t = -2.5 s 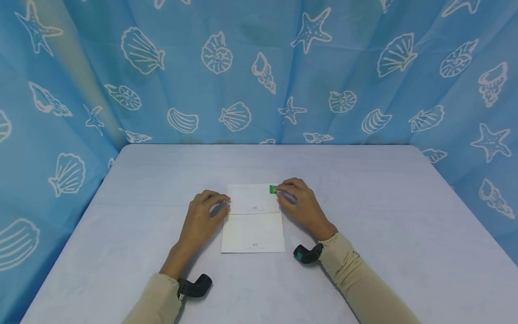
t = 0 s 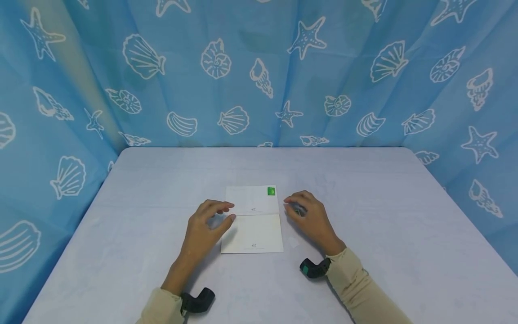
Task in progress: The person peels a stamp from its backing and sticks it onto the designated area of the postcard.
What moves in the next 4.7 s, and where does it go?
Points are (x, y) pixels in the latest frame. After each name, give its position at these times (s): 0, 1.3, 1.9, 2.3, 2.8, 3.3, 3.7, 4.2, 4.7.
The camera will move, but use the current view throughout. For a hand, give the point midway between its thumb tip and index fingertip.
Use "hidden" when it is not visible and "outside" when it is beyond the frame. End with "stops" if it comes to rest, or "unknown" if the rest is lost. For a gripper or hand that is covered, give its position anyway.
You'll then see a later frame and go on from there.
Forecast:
right hand: (288, 203) (290, 207) (292, 209) (293, 210) (300, 213) (300, 215) stops

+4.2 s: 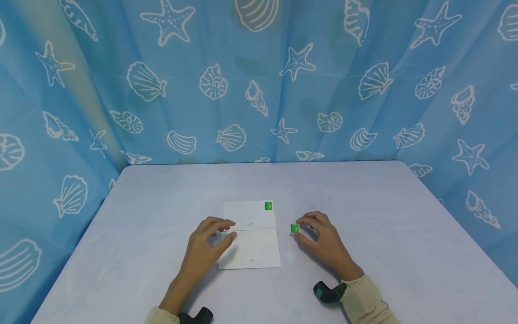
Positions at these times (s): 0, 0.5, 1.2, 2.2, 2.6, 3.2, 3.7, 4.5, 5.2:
small green postage stamp: (295, 229) (295, 231) (293, 233) (289, 237) (286, 239) (282, 245) (277, 249) (274, 253) (270, 247)
right hand: (298, 227) (300, 229) (297, 231) (294, 235) (292, 237) (287, 241) (283, 245) (281, 246) (278, 251)

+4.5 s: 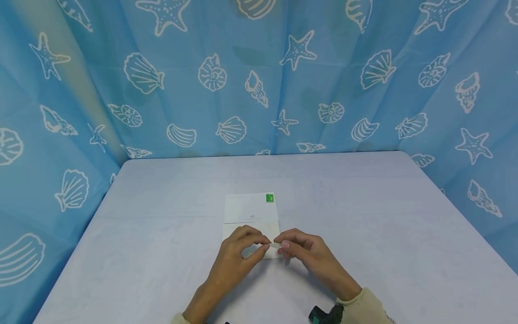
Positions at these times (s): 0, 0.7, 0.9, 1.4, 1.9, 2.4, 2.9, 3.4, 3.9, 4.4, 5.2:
small green postage stamp: (275, 245) (272, 239) (272, 240) (272, 244) (272, 242) (272, 240) (269, 238) (269, 237) (269, 237) (271, 240) (270, 246)
right hand: (282, 239) (280, 243) (278, 244) (278, 244) (283, 241) (290, 235) (302, 228) (303, 231) (298, 232) (279, 242) (275, 244)

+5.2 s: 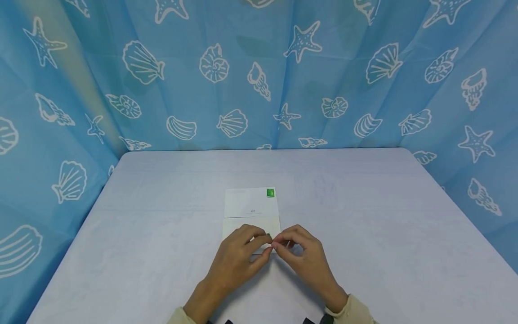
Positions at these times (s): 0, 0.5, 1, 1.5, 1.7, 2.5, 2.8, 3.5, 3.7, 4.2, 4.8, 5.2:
small green postage stamp: (271, 242) (274, 236) (274, 240) (274, 242) (274, 243) (279, 238) (280, 236) (281, 236) (281, 236) (282, 234) (281, 236) (280, 239)
left hand: (274, 242) (271, 235) (273, 240) (272, 240) (272, 241) (256, 229) (253, 228) (246, 229) (244, 229) (241, 229) (235, 230) (233, 233)
right hand: (276, 240) (284, 234) (282, 236) (281, 240) (282, 239) (286, 235) (286, 234) (288, 233) (288, 232) (289, 232) (288, 233) (287, 235)

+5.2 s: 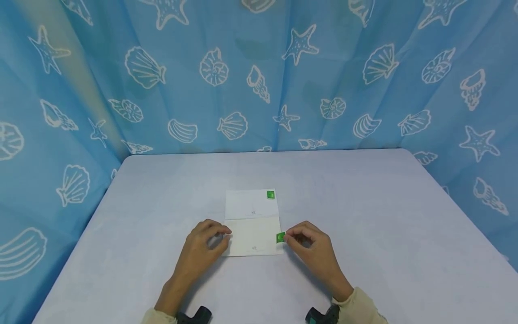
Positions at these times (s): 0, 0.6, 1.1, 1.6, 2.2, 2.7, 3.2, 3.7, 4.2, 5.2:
small green postage stamp: (281, 238) (281, 238) (283, 233) (283, 228) (280, 223) (278, 219) (277, 219) (275, 223) stops
right hand: (288, 234) (288, 234) (289, 229) (289, 225) (287, 219) (285, 216) (284, 216) (282, 220) stops

